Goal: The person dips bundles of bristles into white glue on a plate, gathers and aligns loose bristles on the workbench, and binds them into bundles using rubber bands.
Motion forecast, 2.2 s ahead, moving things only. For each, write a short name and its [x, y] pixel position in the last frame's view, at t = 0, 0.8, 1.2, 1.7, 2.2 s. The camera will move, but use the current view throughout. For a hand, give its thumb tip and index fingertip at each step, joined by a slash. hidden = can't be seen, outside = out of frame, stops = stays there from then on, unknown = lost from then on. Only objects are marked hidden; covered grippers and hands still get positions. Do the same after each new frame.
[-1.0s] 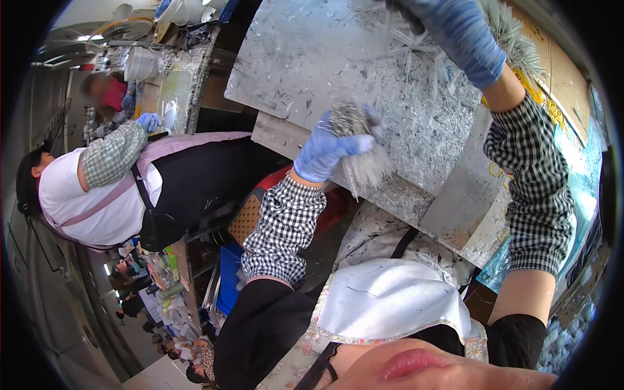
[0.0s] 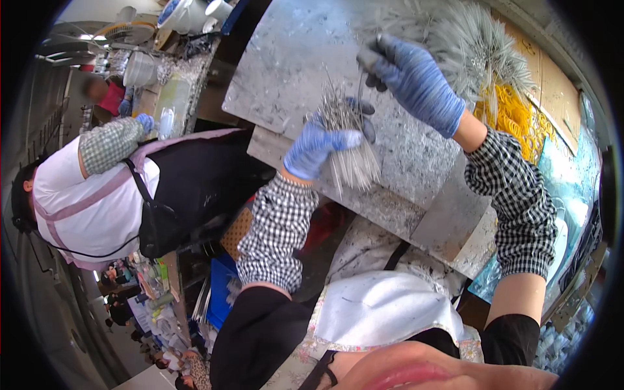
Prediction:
bundle of gray-white bristles with wire stems: [347, 138] [311, 127] [313, 121] [331, 128] [310, 138]
left hand: [360, 141]/[368, 110] [279, 112]/[286, 99] [303, 110]/[299, 93] [326, 114]/[318, 99] [294, 126]/[288, 116]
right hand: [360, 72]/[363, 70] [362, 109]/[362, 100] [358, 124]/[360, 110] [370, 136]/[371, 128] [379, 145]/[382, 141]

